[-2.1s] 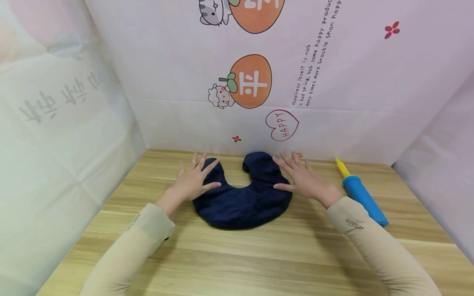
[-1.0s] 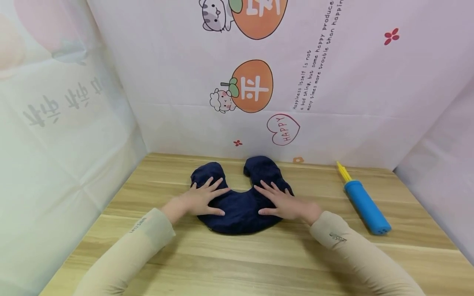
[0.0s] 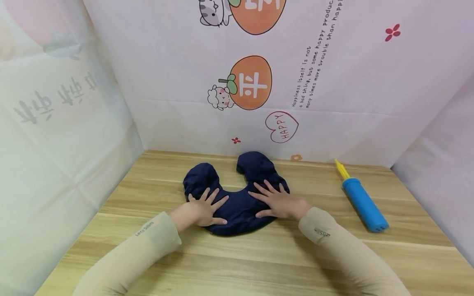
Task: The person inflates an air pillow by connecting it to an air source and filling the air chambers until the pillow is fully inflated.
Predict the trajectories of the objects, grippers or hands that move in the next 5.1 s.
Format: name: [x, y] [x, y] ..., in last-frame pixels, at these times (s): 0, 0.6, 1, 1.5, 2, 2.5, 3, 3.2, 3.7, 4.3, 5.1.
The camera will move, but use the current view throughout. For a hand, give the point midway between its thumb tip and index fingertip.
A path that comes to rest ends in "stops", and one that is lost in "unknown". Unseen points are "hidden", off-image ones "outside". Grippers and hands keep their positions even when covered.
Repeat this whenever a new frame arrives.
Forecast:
navy U-shaped inflatable neck pillow: [238, 210] [238, 210] [238, 212] [239, 211] [239, 211] [239, 210] [241, 205] [242, 204] [242, 205] [241, 202] [240, 199]
left hand: [231, 209] [232, 213] [231, 217] [245, 218] [242, 218] [244, 218] [246, 215] [247, 215] [249, 226] [255, 220] [249, 221]

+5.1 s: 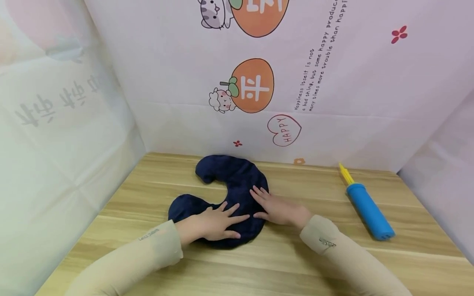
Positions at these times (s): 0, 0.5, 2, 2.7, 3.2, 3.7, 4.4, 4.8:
left hand: [249, 226] [247, 229] [254, 225] [255, 229] [253, 232] [251, 225] [245, 218] [245, 217]
right hand: [256, 203] [254, 208] [265, 218] [265, 220] [265, 222] [264, 223] [252, 222] [254, 218]

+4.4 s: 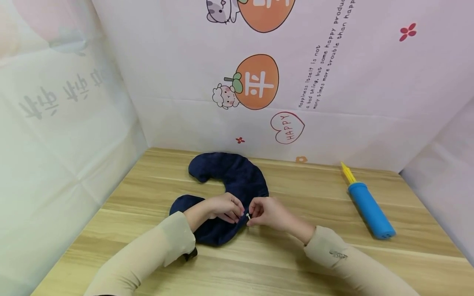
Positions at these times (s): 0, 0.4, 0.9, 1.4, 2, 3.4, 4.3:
navy U-shaped inflatable neck pillow: [241, 197] [241, 197] [241, 197] [240, 198] [238, 200] [236, 205] [234, 206]
left hand: [247, 215] [247, 214] [251, 217] [248, 220] [241, 223] [252, 219] [258, 202]
right hand: [254, 219] [256, 216] [256, 215] [265, 208] [273, 204] [271, 201] [266, 196]

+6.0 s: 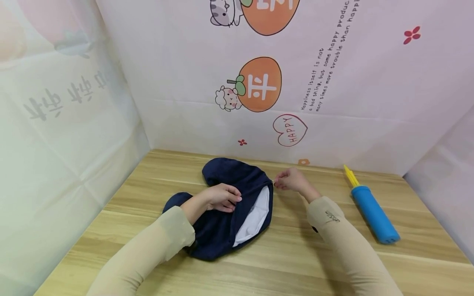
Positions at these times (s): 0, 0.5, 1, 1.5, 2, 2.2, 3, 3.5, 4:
left hand: [246, 200] [250, 203] [250, 204] [245, 200] [240, 195] [238, 193] [239, 203] [249, 190] [255, 199]
right hand: [281, 183] [279, 181] [277, 181] [278, 182] [278, 182] [276, 185] [258, 210] stops

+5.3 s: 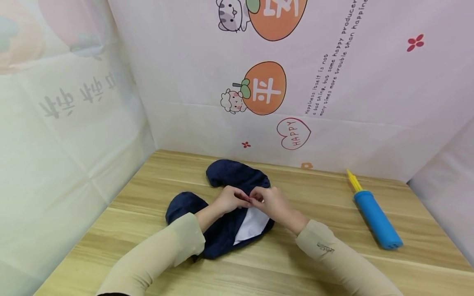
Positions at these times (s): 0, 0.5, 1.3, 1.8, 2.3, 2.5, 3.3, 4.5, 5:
right hand: [255, 200] [259, 196] [261, 195] [262, 196] [279, 187] [293, 183] [347, 176] [376, 202] unknown

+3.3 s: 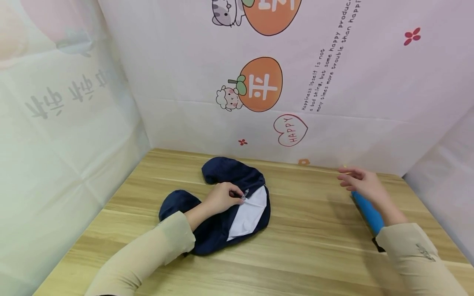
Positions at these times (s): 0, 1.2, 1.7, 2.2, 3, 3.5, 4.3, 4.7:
navy U-shaped inflatable neck pillow: [237, 207] [237, 208] [238, 208] [237, 208] [238, 208] [237, 208] [227, 202] [226, 202]
blue hand pump with yellow nozzle: [369, 210] [369, 210] [370, 210] [372, 209] [358, 199] [342, 202] [307, 211] [294, 209]
left hand: [248, 199] [249, 201] [250, 202] [250, 202] [250, 202] [249, 201] [236, 195] [237, 194]
right hand: [345, 173] [373, 197] unknown

